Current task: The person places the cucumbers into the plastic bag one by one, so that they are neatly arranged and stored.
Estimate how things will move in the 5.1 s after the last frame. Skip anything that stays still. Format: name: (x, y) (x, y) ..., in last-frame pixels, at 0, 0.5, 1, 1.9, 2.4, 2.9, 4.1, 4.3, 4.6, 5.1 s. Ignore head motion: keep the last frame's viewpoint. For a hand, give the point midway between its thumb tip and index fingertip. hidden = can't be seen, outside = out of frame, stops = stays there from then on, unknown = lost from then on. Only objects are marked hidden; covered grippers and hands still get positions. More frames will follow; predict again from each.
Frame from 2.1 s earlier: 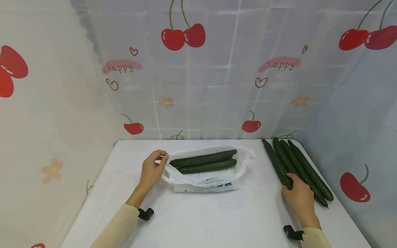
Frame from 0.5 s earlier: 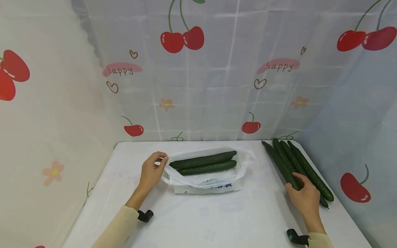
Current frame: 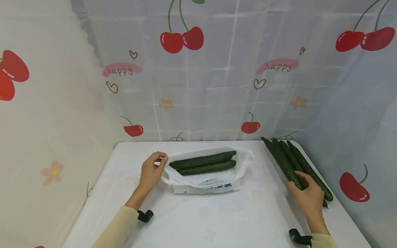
dark green cucumber with pointed tip: (282, 163) (282, 159) (277, 157) (256, 156) (242, 165) (227, 175) (207, 171) (206, 171) (206, 171) (208, 166)
right hand: (295, 177) (297, 174) (293, 173) (278, 171) (266, 176) (252, 178) (224, 168) (223, 167) (224, 165) (228, 159)

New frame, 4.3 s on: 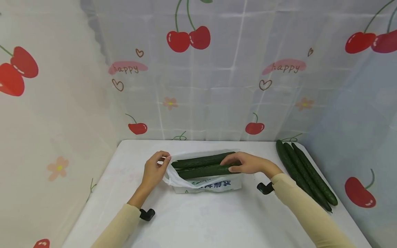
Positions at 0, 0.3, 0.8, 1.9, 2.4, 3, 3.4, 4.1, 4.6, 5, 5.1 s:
dark green cucumber with pointed tip: (209, 171) (209, 171) (211, 166) (219, 172) stops
right hand: (226, 168) (228, 165) (231, 160) (257, 164) (288, 167) (310, 180) (310, 182) (303, 185) (299, 183) stops

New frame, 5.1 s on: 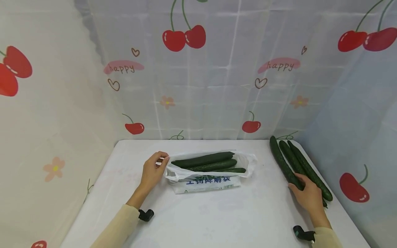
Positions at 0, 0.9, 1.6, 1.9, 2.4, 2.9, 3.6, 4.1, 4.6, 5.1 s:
curved dark green cucumber: (283, 165) (288, 163) (289, 163) (289, 163) (289, 161) (287, 158) (281, 157) (270, 157) (258, 161) (244, 167)
right hand: (295, 179) (302, 172) (304, 171) (304, 171) (305, 170) (304, 168) (299, 168) (292, 168) (282, 172) (269, 176)

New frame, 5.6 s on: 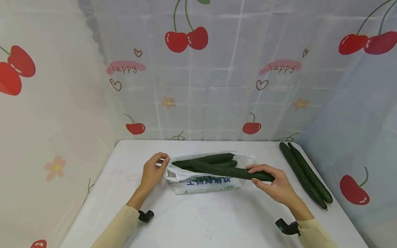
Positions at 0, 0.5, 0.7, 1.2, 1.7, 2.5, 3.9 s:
curved dark green cucumber: (228, 172) (216, 169) (212, 170) (207, 168) stops
right hand: (253, 178) (241, 174) (238, 175) (227, 167) (229, 166) (230, 167) (314, 182)

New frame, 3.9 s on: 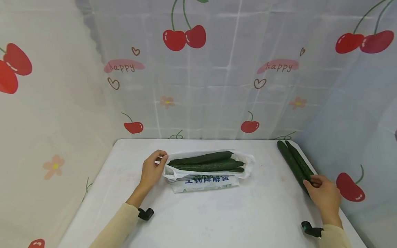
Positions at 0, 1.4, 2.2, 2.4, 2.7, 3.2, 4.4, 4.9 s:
thick dark green cucumber: (297, 171) (291, 166) (292, 166) (292, 165) (292, 166) (292, 162) (281, 155) (275, 155)
right hand: (311, 180) (301, 180) (304, 179) (305, 180) (305, 180) (305, 178) (296, 170) (288, 169)

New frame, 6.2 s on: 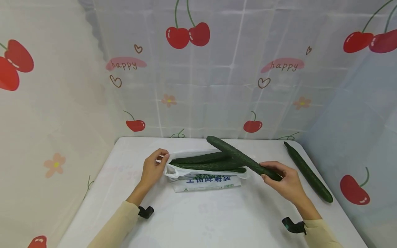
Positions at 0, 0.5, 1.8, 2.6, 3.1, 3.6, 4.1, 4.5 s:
thick dark green cucumber: (244, 158) (231, 164) (203, 162) (200, 159) (200, 157) (202, 158) stops
right hand: (263, 172) (251, 174) (221, 164) (218, 156) (220, 153) (225, 159) (241, 155) (272, 151)

